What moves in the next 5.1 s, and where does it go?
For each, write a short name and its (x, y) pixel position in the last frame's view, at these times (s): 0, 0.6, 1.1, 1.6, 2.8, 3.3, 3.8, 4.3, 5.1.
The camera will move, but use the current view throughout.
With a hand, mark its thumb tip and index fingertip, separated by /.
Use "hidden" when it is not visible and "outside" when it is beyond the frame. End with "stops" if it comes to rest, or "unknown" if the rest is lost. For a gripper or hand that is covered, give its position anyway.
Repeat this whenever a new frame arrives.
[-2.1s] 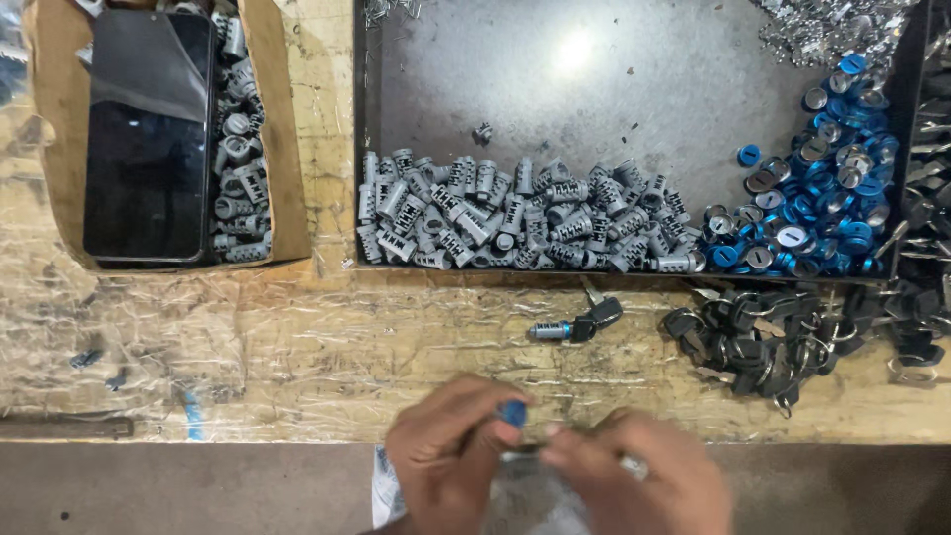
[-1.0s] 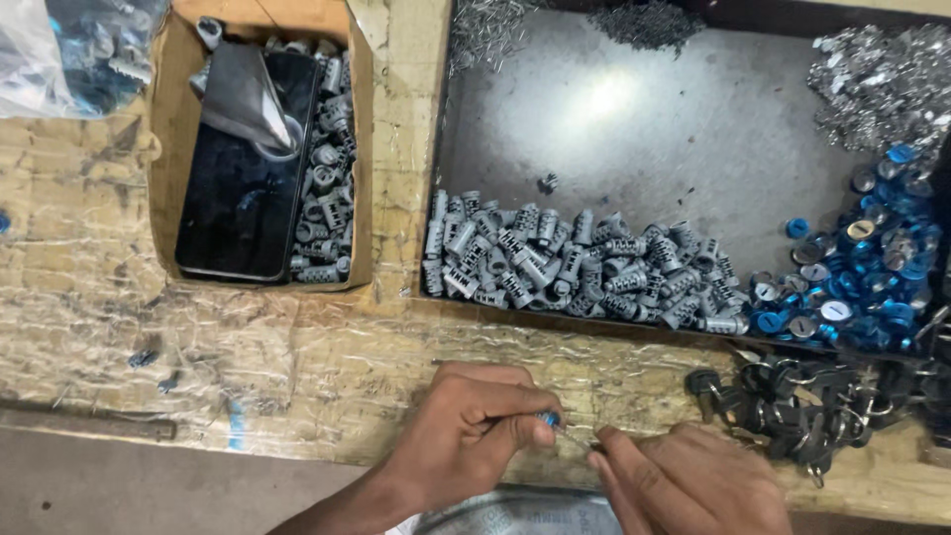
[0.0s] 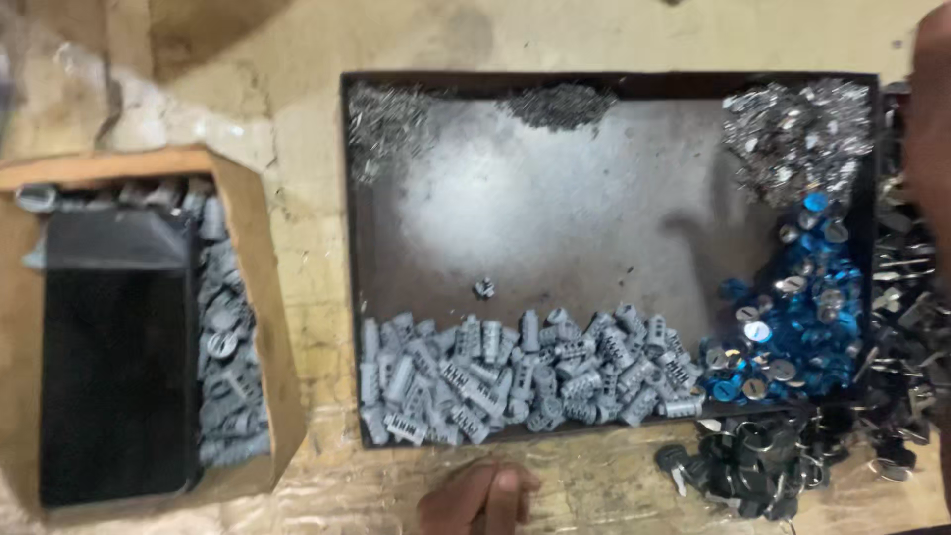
left hand: (508, 467)/(526, 482) (563, 459)/(568, 472) (614, 494)/(616, 479) (605, 483)/(608, 481) (616, 500)/(618, 485) (618, 526)/(604, 526) (564, 478)/(560, 482) (573, 462)/(563, 467) (538, 459)/(534, 468)

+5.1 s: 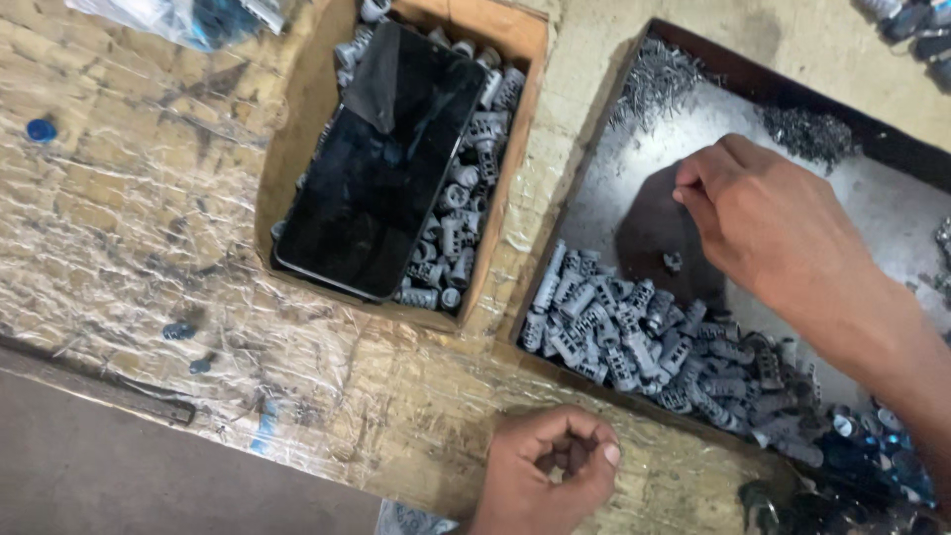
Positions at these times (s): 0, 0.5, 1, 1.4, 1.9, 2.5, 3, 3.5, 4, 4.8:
grey lock cylinder: hidden hidden hidden hidden hidden (730, 534) (703, 519) (703, 507) (696, 513) (703, 526)
left hand: (613, 452)/(605, 457) (653, 483)/(666, 480) (652, 502)/(667, 494) (642, 506)/(650, 505) (600, 474)/(602, 488) (701, 506)/outside (707, 515)/outside (705, 518)/(703, 533) (696, 510)/(682, 513) (713, 525)/(686, 525)
right hand: (685, 205)/(692, 187) (669, 497)/(692, 501) (676, 520)/(717, 501) (650, 523)/(645, 485) (783, 322)/(794, 277) outside/(741, 490) (705, 526)/(724, 488) (704, 529)/(723, 496) outside/(695, 525) outside/(710, 515)

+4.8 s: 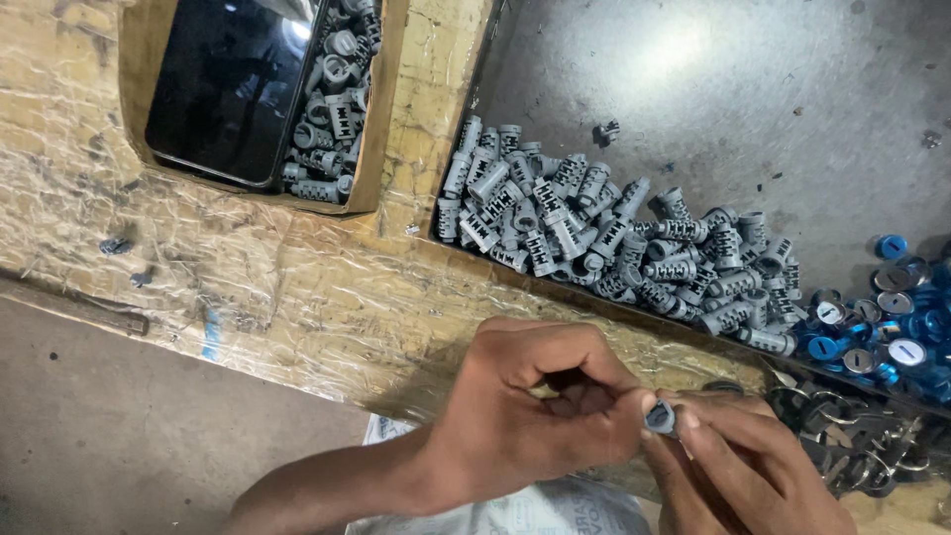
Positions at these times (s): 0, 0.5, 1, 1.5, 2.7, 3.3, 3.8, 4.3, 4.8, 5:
grey lock cylinder: (660, 419) (607, 413) (580, 381) (583, 390) (537, 396) (563, 400) (577, 427) (633, 383) (637, 373) (639, 369)
blue lock cap: (892, 248) (892, 248) (838, 259) (788, 269) (548, 395) (574, 401) (585, 429) (659, 391) (654, 378) (652, 372)
pair of black keys on ring: hidden (732, 401) (732, 401) (732, 401) (731, 409) (625, 417) (599, 430) (690, 394) (689, 374) (689, 374)
left hand: (648, 408)/(620, 410) (609, 415)/(606, 398) (570, 377)/(575, 368) (566, 381)/(585, 373) (562, 395)/(561, 378) (580, 403)/(592, 393) (574, 419)/(589, 409) (614, 431)/(672, 418) (670, 375)/(688, 379) (667, 424)/(676, 433)
right hand: (641, 446)/(678, 412) (583, 411)/(594, 396) (864, 269)/(857, 231) (777, 294)/(796, 278) (718, 447)/(765, 404) (637, 424)/(660, 410) (609, 419)/(630, 440) (945, 217)/outside (771, 383)/(770, 371) (691, 462)/(686, 436)

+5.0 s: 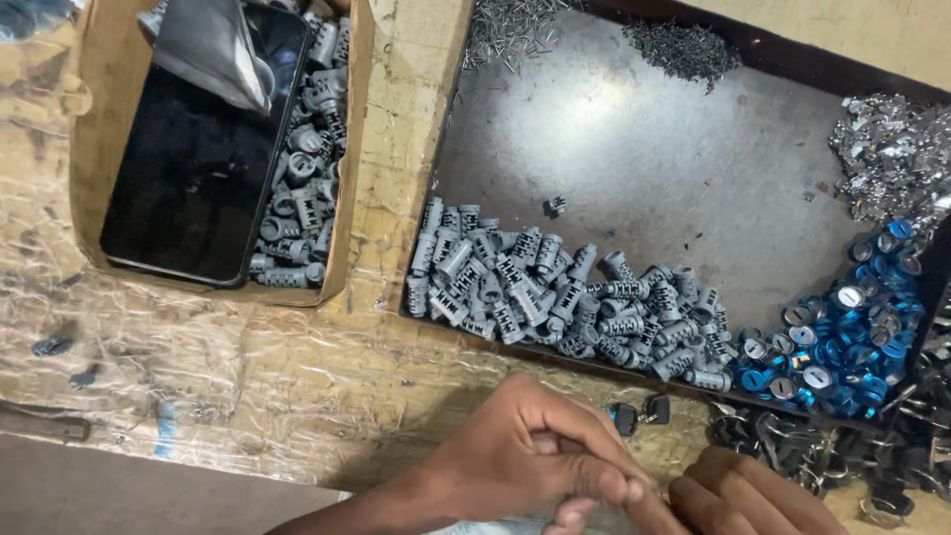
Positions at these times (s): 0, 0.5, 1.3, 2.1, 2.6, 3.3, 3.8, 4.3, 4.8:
left hand: (631, 469)/(640, 475) (543, 419)/(532, 420) (608, 444)/(608, 440) (578, 411)/(573, 413) (575, 401)/(564, 411) (587, 430)/(603, 429) (597, 462)/(615, 455) (589, 458)/(608, 458) (557, 442)/(572, 432)
right hand: (654, 494)/(648, 471) (728, 130)/(735, 119) (664, 461)/(660, 454) (678, 293)/(674, 289) (575, 55)/(586, 47) (639, 458)/(653, 476) (633, 468)/(650, 489) (609, 468)/(641, 457) (599, 469)/(590, 431)

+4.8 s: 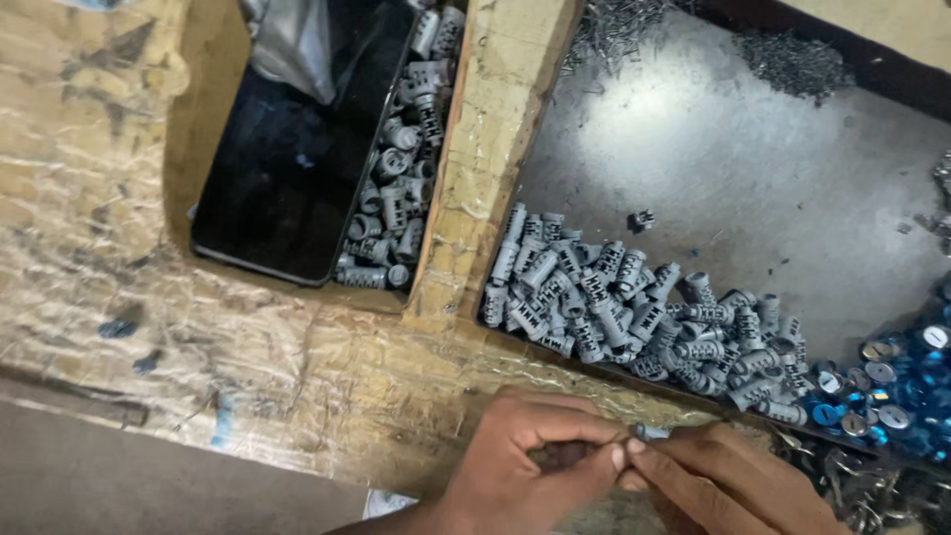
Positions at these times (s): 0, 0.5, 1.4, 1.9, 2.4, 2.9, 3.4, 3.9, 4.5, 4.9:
grey lock cylinder: hidden (757, 242) (686, 484) (656, 497) (620, 461) (629, 461) (620, 459) (627, 448) outside (644, 519)
blue lock cap: hidden hidden hidden hidden (849, 384) (823, 289) hidden hidden outside (661, 526)
left hand: (618, 462)/(633, 453) (587, 439)/(590, 453) (682, 484)/(681, 502) (676, 521)/(661, 495) (616, 463)/(615, 451) (633, 468)/(620, 454) (622, 465)/(614, 450) (628, 452)/(618, 441) outside/(651, 521) outside
right hand: (646, 488)/(641, 450) (732, 267)/(752, 230) (694, 511)/(709, 477) (650, 520)/(666, 490) (830, 406)/(854, 395) (837, 306)/(848, 300) (794, 290)/(810, 281) (785, 267)/(811, 278) (640, 533)/(643, 512) (644, 521)/(633, 502)

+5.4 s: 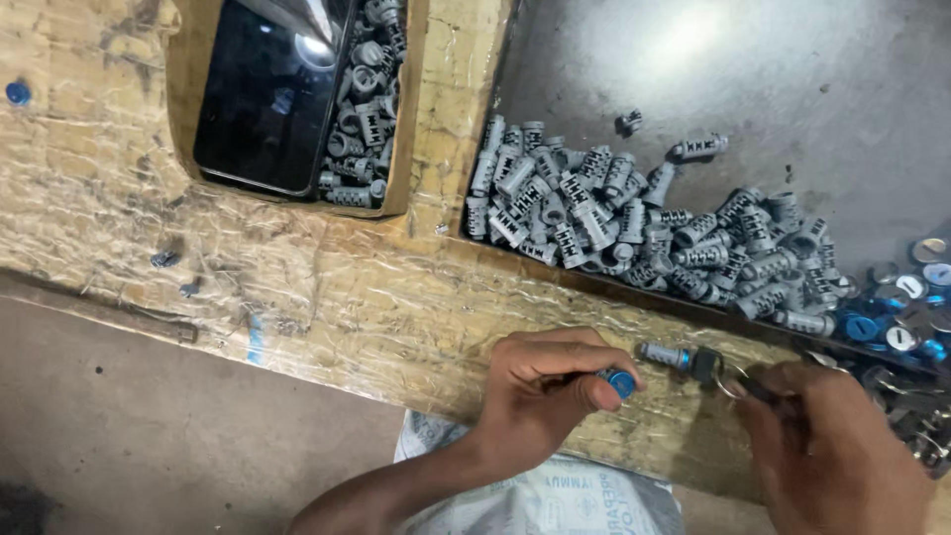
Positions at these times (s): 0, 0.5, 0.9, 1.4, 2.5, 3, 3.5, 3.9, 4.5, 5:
grey lock cylinder: (661, 355) (664, 299) (644, 353) (668, 418) hidden hidden hidden hidden hidden hidden
blue lock cap: (684, 360) (668, 314) (648, 367) hidden hidden hidden hidden hidden hidden hidden
pair of black keys on ring: (728, 379) (671, 356) (653, 403) (708, 423) hidden hidden hidden hidden hidden hidden
grey lock cylinder: (612, 382) (591, 394) (591, 415) (715, 481) hidden hidden hidden hidden hidden hidden
blue lock cap: (623, 383) (601, 396) (599, 416) (725, 455) hidden hidden hidden hidden hidden hidden
left hand: (626, 394)/(634, 372) (610, 402)/(616, 380) (591, 419)/(602, 400) (655, 454)/(636, 454) (643, 365)/(658, 367) (640, 366)/(634, 376) (640, 371)/(631, 373) (629, 367)/(623, 370) (626, 358)/(624, 365) (697, 387)/(697, 395)
right hand: (746, 405)/(769, 370) (685, 403)/(686, 393) (655, 416)/(678, 425) (772, 380)/(763, 371) (763, 317)/(744, 291) (869, 47)/(869, 15) (859, 44)/(875, 28) (914, 50)/(916, 32) (851, 75)/(862, 67) (744, 415)/(724, 408)

